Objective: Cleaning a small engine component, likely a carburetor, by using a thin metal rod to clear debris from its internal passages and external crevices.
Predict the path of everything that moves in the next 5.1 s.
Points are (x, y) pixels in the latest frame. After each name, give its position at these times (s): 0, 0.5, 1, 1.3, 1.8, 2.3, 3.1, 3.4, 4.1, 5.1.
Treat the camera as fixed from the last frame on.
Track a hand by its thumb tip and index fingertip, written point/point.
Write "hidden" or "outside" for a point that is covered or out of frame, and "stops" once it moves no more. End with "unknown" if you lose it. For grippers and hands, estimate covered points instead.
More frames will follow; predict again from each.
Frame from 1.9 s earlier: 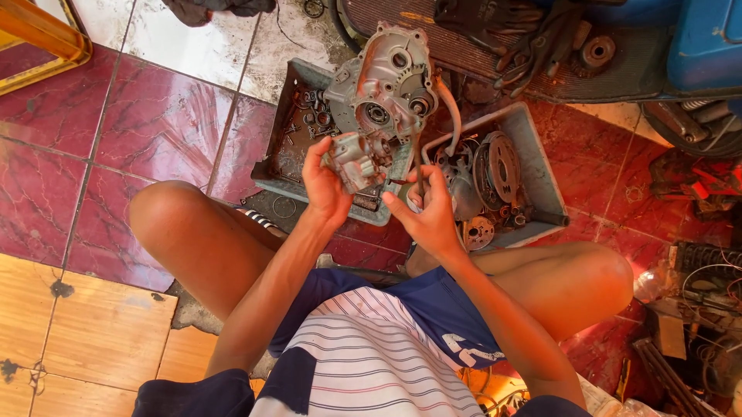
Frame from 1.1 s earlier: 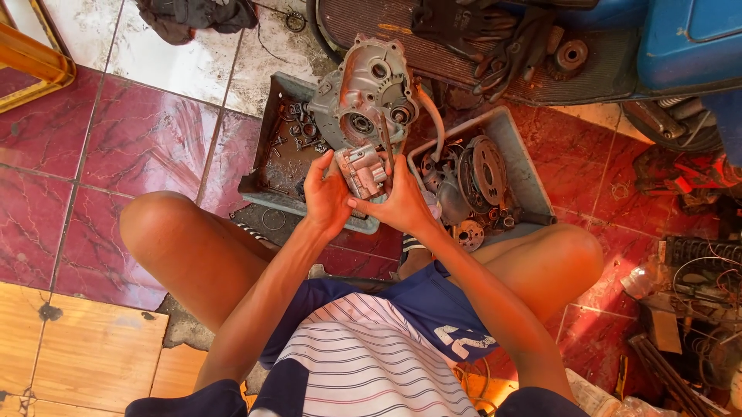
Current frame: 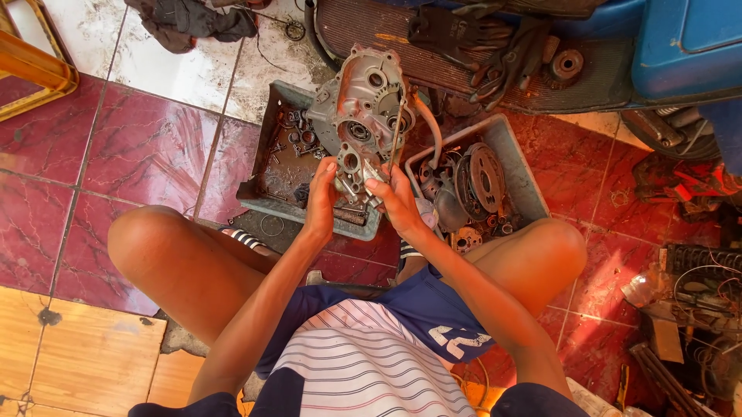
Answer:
small silver carburetor body: (357, 175) (346, 184) (328, 177) (327, 174) (332, 172) (333, 170) (364, 179) (364, 183) (367, 175) (355, 189)
thin metal rod: (395, 137) (375, 144) (353, 152) (359, 147) (376, 144) (371, 148) (360, 143) (356, 141) (394, 136) (375, 173)
left hand: (333, 165)/(348, 162) (321, 153)/(351, 151) (296, 158)/(337, 150) (294, 155)/(332, 148) (312, 156)/(320, 146) (292, 164)/(321, 152) (331, 183)/(346, 157) (329, 187)/(347, 161) (339, 174)/(365, 167) (330, 168)/(354, 164)
right hand: (365, 173)/(379, 173) (356, 183)/(352, 164) (344, 180)/(360, 175) (360, 167)/(366, 169) (353, 177)/(374, 168) (339, 193)/(364, 171) (380, 166)/(375, 190) (385, 160)/(360, 179) (347, 189)/(385, 165) (333, 215)/(375, 181)

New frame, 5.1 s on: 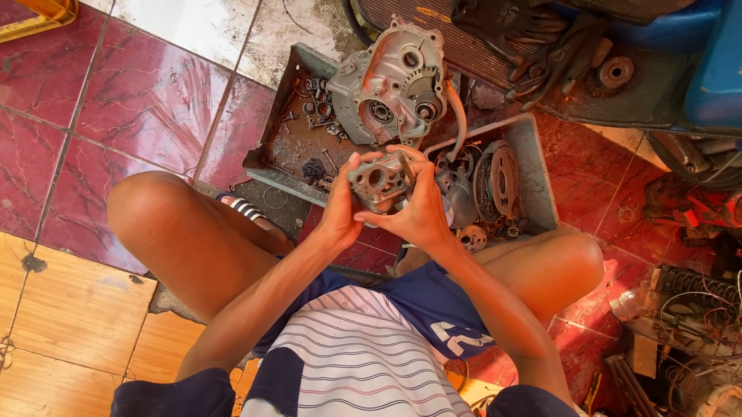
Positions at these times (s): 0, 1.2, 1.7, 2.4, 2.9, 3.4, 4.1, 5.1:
small silver carburetor body: (380, 183) (367, 196) (361, 186) (341, 175) (339, 179) (336, 187) stops
thin metal rod: (407, 171) (396, 219) (382, 203) (392, 159) (431, 137) (463, 177) (482, 183) (471, 187)
left hand: (355, 155)/(379, 153) (356, 159)/(376, 169) (325, 157)/(360, 160) (318, 146)/(363, 145) (316, 151)/(372, 147) (315, 156)/(369, 156) (309, 169)/(368, 148) (309, 164)/(365, 157)
right hand: (356, 210)/(406, 180) (362, 221)/(401, 208) (368, 210)/(395, 200) (416, 172)/(416, 154) (415, 173)/(410, 158) (452, 175)/(434, 165) (497, 189)/(485, 183) (478, 190)/(474, 185)

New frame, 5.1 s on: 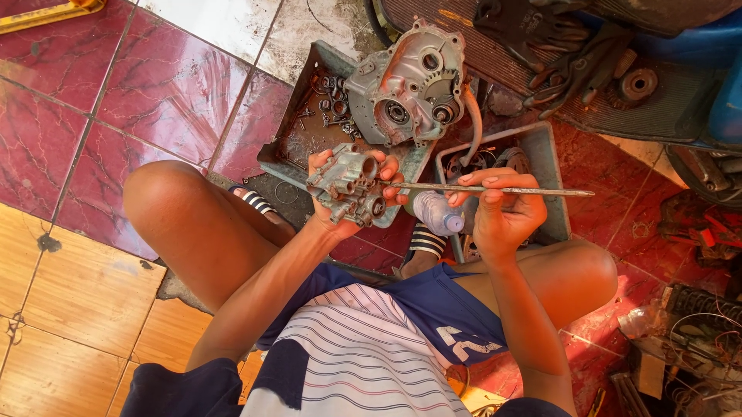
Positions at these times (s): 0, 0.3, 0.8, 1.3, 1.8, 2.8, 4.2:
right hand: (494, 192)/(489, 187) (492, 193)/(486, 187) (495, 195)/(486, 189) (491, 193)/(486, 188) (500, 194)/(490, 187) (491, 203)/(486, 194) (493, 208)/(487, 200)

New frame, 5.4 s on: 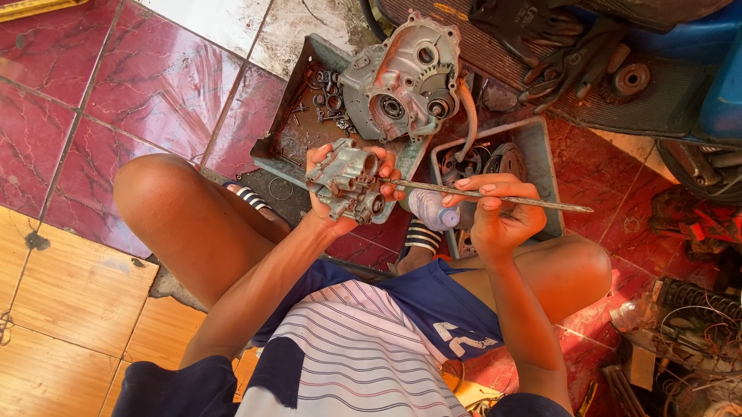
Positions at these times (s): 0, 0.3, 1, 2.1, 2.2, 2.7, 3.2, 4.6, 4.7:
small silver carburetor body: (345, 181) (345, 181) (344, 182) (331, 186) (330, 182) (339, 175) (342, 171) (339, 173) (333, 167)
thin metal rod: (487, 196) (487, 195) (480, 178) (441, 193) (436, 193) (434, 191) (439, 182) (447, 170) (454, 166)
left hand: (325, 146)/(382, 152) (325, 145)/(382, 151) (319, 147)/(378, 151) (313, 162)/(362, 159) (312, 155)/(360, 152) (333, 138)/(359, 156) (349, 138)/(368, 155) (339, 136)/(364, 156) (328, 131)/(355, 145)
right hand: (494, 203)/(487, 195) (492, 200)/(485, 195) (479, 176)/(473, 178) (446, 199)/(436, 188) (439, 197)/(429, 194) (424, 183)/(447, 213) (414, 180)/(452, 199) (425, 175)/(462, 185) (435, 164)/(445, 166)

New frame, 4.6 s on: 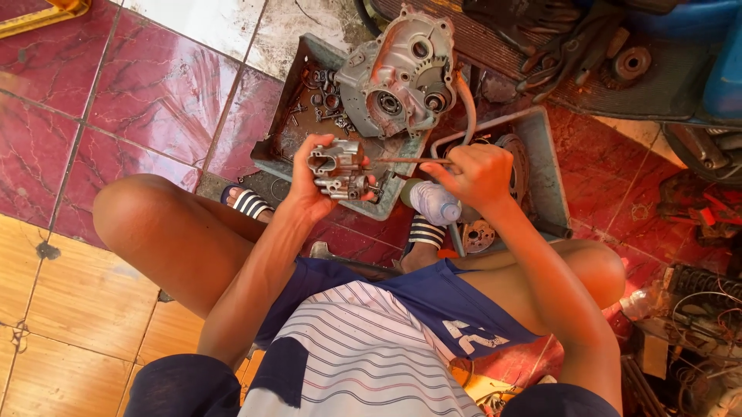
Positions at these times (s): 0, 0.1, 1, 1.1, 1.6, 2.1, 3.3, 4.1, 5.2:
small silver carburetor body: (337, 169) (330, 163) (323, 163) (328, 165) (346, 175) (351, 176) (367, 193) stops
thin metal rod: (446, 161) (453, 157) (440, 171) (446, 177) (447, 177) (450, 181) (454, 198) stops
left hand: (335, 133)/(361, 151) (324, 128)/(352, 140) (314, 144)/(341, 129) (318, 144)/(346, 134) (338, 164)/(358, 149) (343, 167)/(364, 151) (373, 188)/(379, 173) (370, 188)/(379, 174) (368, 183)/(383, 170)
right hand: (424, 168)/(462, 176) (434, 156)/(444, 158) (425, 166)/(418, 159) (423, 169)/(413, 165) (416, 174)/(414, 174) (420, 176)/(418, 178) (406, 182)/(418, 208) (402, 190)/(401, 204) (405, 195)/(395, 189)

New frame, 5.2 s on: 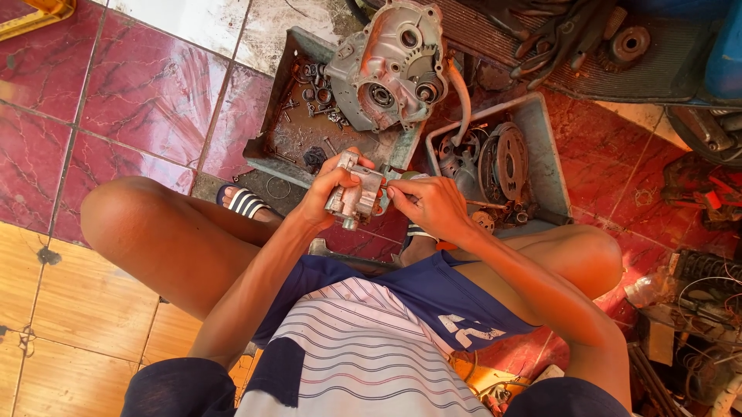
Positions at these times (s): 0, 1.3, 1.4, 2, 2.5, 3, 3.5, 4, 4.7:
small silver carburetor body: (355, 190) (351, 191) (352, 192) (358, 188) (355, 186) (349, 179) (346, 182) (347, 185) (335, 182)
thin metal rod: (444, 195) (441, 205) (442, 205) (446, 193) (447, 183) (436, 193) (433, 188) (432, 197) (419, 203)
left hand: (356, 182)/(372, 168) (354, 188)/(363, 171) (355, 187)/(364, 171) (358, 182)/(368, 167) (358, 171)/(367, 158) (350, 169)/(367, 151) (345, 171)/(364, 152) (348, 174)/(364, 155) (334, 175)/(355, 153)
right hand: (395, 192)/(386, 187) (395, 184)/(402, 213) (397, 180)/(399, 212) (391, 186)/(413, 199) (391, 182)/(401, 184) (395, 181)/(383, 181) (408, 180)/(395, 183) (411, 183)/(397, 190) (410, 193)/(411, 211)

